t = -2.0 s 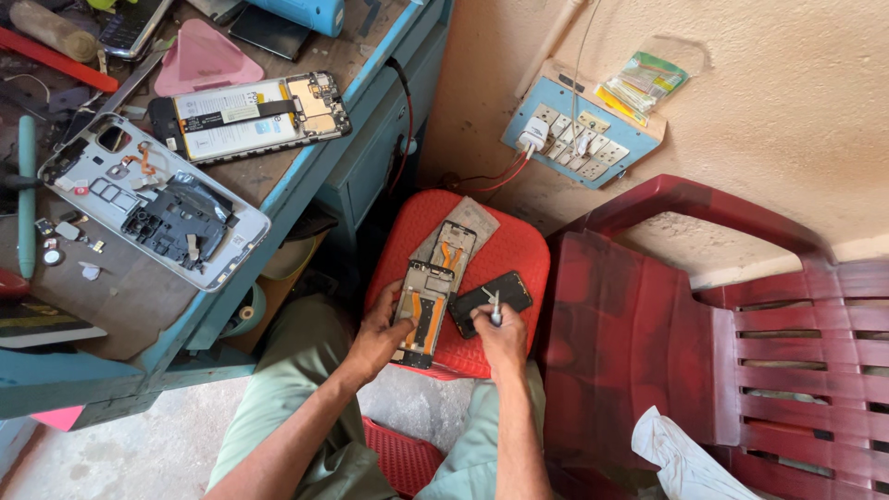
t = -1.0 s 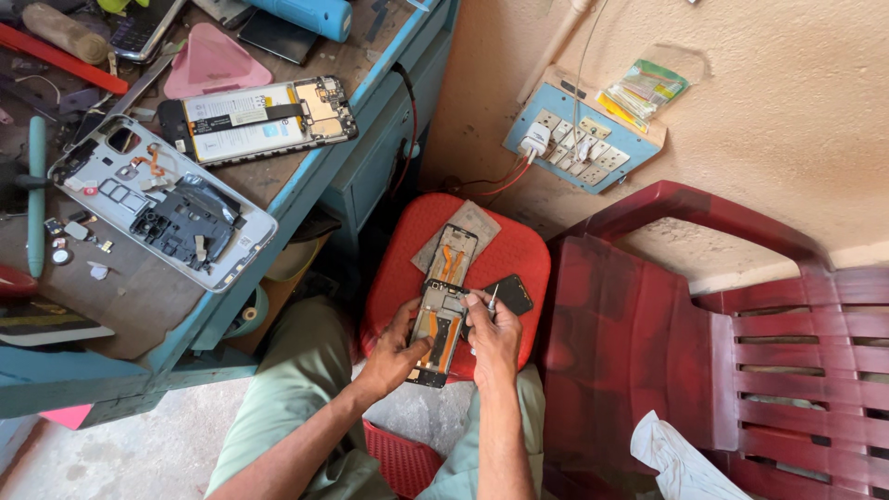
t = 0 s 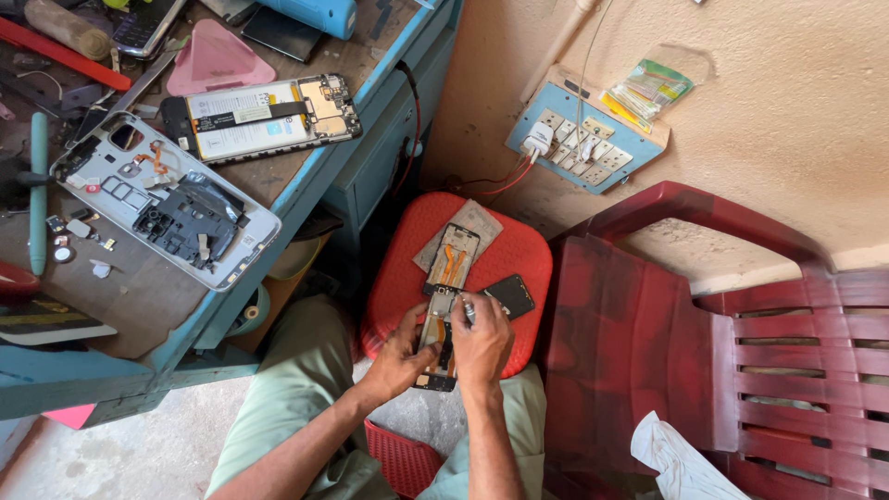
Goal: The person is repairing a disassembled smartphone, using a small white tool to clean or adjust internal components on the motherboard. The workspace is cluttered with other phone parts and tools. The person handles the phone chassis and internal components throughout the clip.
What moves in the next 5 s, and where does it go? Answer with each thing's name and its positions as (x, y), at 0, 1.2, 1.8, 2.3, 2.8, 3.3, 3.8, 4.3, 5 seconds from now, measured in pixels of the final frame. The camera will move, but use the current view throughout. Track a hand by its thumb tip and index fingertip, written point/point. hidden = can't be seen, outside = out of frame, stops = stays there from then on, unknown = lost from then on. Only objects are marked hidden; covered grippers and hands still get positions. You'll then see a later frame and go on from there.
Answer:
phone chassis with orange flex cables: (439, 337) (440, 340) (438, 333) (429, 331) (433, 339) (438, 347) (436, 349) (426, 361) (425, 363)
small silver-white screwdriver: (468, 310) (461, 313) (531, 320) (499, 321) (505, 316) (471, 312) (469, 314) (457, 323) (478, 323)
left hand: (436, 348)/(430, 304) (439, 350)/(431, 305) (430, 342)/(422, 298) (424, 325)/(423, 299) (428, 333)/(426, 296) (433, 341)/(432, 302) (433, 343)/(433, 301) (421, 315)/(429, 308) (420, 315)/(427, 314)
right hand: (461, 300)/(466, 297) (454, 306)/(457, 289) (517, 311)/(520, 302) (496, 327)/(500, 317) (498, 316)/(504, 303) (462, 309)/(466, 295) (461, 311)/(464, 297) (450, 320)/(453, 306) (452, 321)/(453, 314)

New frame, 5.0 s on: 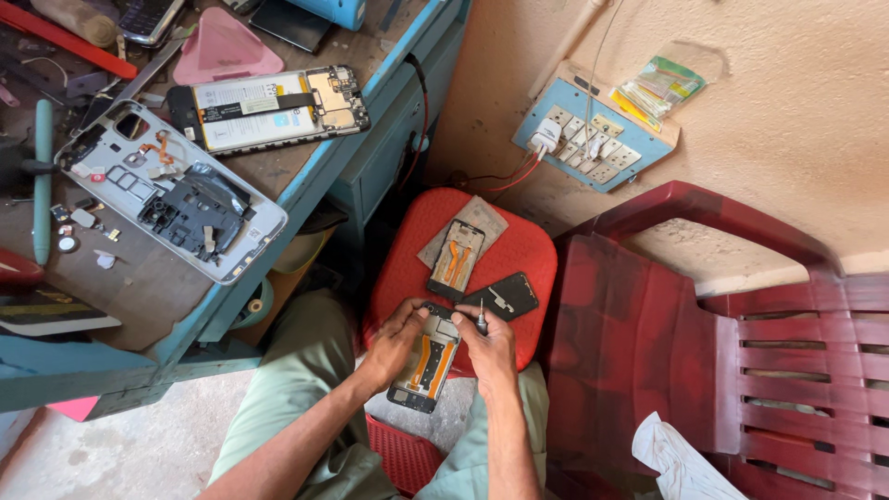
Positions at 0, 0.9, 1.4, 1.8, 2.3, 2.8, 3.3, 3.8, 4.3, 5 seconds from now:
phone chassis with orange flex cables: (426, 358) (424, 369) (425, 376) (421, 379) (434, 376) (437, 379) (438, 381) (430, 381) (419, 379) (419, 381)
small silver-white screwdriver: (481, 319) (481, 329) (477, 332) (471, 336) (484, 331) (482, 331) (486, 336) stops
left hand: (423, 310)/(430, 309) (429, 318)/(433, 325) (433, 322)/(438, 333) (432, 327)/(434, 336) (431, 321)/(442, 336) (415, 320)/(441, 339) (438, 354)/(450, 341) (436, 338)/(441, 347) (428, 327)/(436, 336) (431, 330)/(438, 339)
right hand: (455, 317)/(456, 309) (459, 328)/(458, 324) (454, 331)/(453, 325) (454, 332)/(451, 330) (466, 327)/(462, 326) (459, 329)/(458, 326) (457, 333)/(458, 330) (449, 336)/(451, 329) (464, 342)/(457, 334) (455, 340)/(457, 335)

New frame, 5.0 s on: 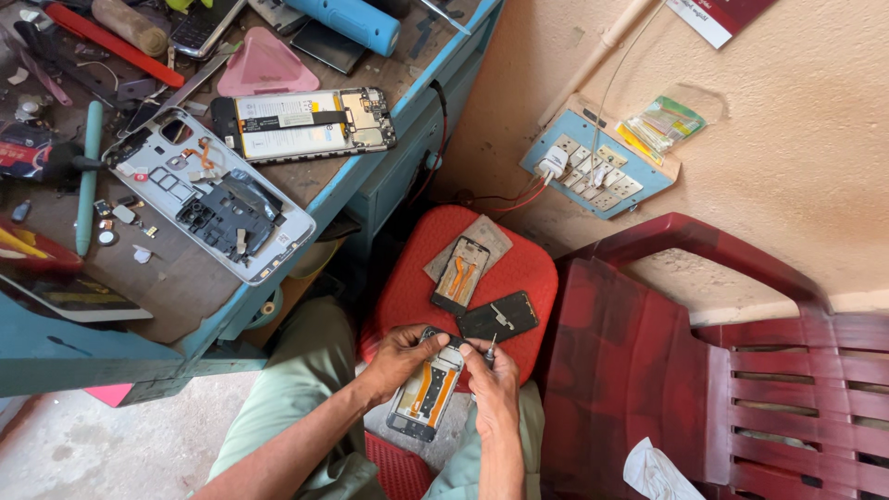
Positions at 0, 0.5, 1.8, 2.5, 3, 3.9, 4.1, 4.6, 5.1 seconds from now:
phone chassis with orange flex cables: (428, 387) (428, 387) (472, 325) hidden hidden (465, 339) (451, 369) (439, 385) (440, 376)
small silver-white screwdriver: (490, 353) (493, 351) (330, 122) outside outside outside (422, 32) (524, 286) (536, 288)
left hand: (443, 338)/(448, 347) (439, 338)/(445, 347) (465, 318)/(465, 323) (471, 318)/(476, 318) (468, 320)/(479, 318) (469, 321)/(471, 321) (468, 332)/(469, 336) (464, 343)/(459, 354) (463, 331)/(463, 343)
right hand: (464, 349)/(465, 345) (473, 349)/(473, 344) (293, 113)/(300, 104) (209, 15)/(207, 1) (221, 14)/(213, 1) outside (370, 28)/(373, 42) (512, 285)/(511, 284) (525, 288)/(522, 281)

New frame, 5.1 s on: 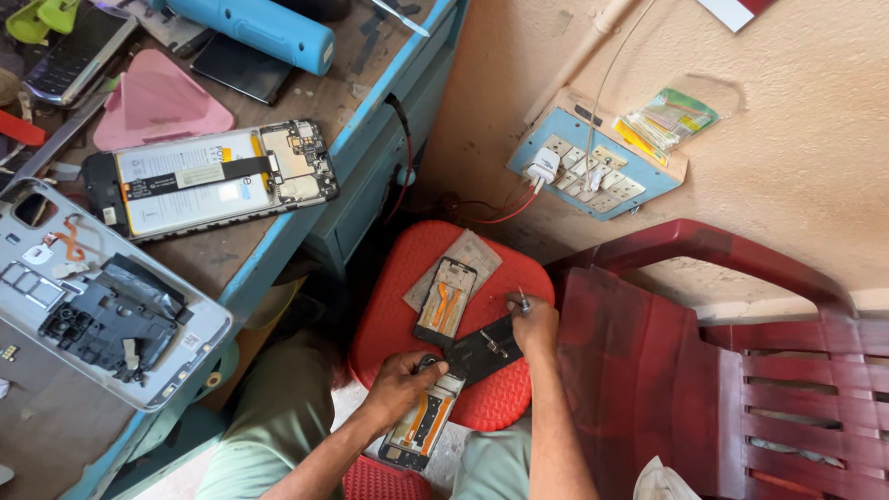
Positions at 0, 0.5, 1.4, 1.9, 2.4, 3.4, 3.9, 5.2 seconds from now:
small silver-white screwdriver: (524, 303) (507, 304) (507, 306) (513, 304) (499, 295) (523, 298) (541, 308) (501, 301)
right hand: (512, 304)/(509, 296) (511, 307)/(498, 293) (498, 302)/(502, 296) (507, 300)/(509, 296) (495, 293)/(504, 294) (508, 298)/(512, 295) (528, 304)/(529, 299) (495, 300)/(503, 302)

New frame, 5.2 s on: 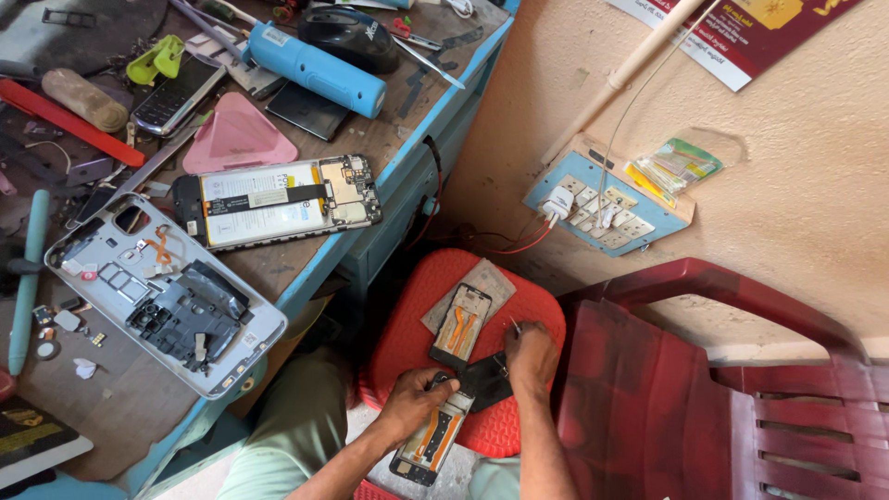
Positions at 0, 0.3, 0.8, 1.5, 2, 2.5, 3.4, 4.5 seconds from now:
phone chassis with orange flex cables: (431, 435) (429, 434) (430, 436) (433, 434) (436, 432) (433, 431) (436, 427) (457, 335)
small silver-white screwdriver: (517, 329) (529, 336) (536, 357) (541, 377) (536, 386) (522, 338) (489, 395) (511, 312)
left hand: (454, 384)/(454, 396) (455, 383)/(455, 393) (453, 384)/(456, 394) (450, 377)/(457, 384) (444, 371)/(455, 380) (445, 372)/(452, 384) (444, 372)/(453, 378) (426, 365)/(422, 350)
right hand: (511, 328)/(518, 330) (521, 328)/(528, 332) (538, 328)/(529, 329) (549, 348)/(539, 349) (539, 356)/(532, 356) (516, 330)/(519, 332) (464, 388)/(470, 386) (491, 306)/(494, 310)

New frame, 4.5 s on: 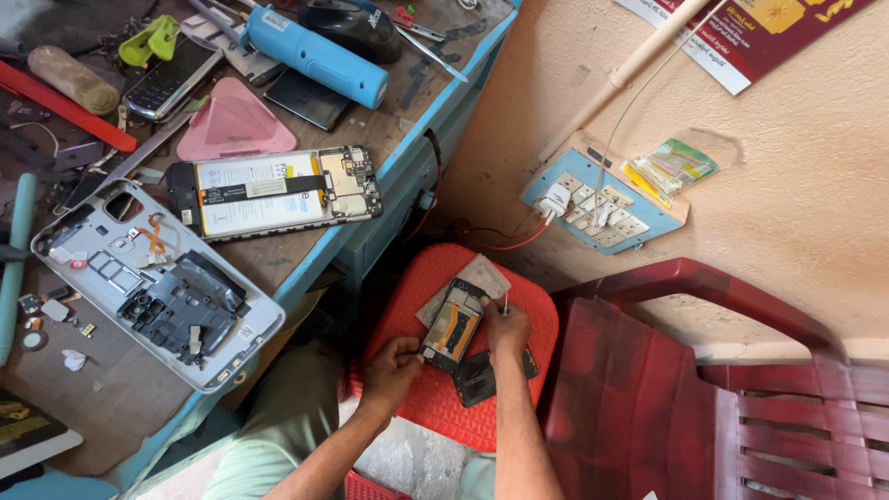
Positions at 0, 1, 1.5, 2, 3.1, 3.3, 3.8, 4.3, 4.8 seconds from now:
small silver-white screwdriver: (506, 306) (489, 409) (486, 393) hidden hidden hidden hidden hidden hidden
translucent white glasses case: hidden hidden outside outside (475, 393) (490, 407) (476, 420) (485, 423) (497, 412)
dark-framed eyeglasses: hidden hidden hidden hidden hidden hidden (468, 424) (473, 427) (458, 403)
left hand: (420, 358)/(417, 343) (410, 350)/(410, 338) (411, 343)/(410, 329) (418, 339)/(413, 324) (438, 388)/(444, 355) (455, 411)/(457, 372) (444, 392)/(447, 380) (459, 440)/(465, 416) (442, 412)/(456, 409)
right hand: (485, 299)/(488, 303) (498, 381)/(515, 388) (450, 112)/(462, 112) outside (495, 419)/(521, 380) (487, 425)/(504, 386) (472, 446)/(474, 402) (469, 447)/(474, 397) (486, 432)/(509, 391)

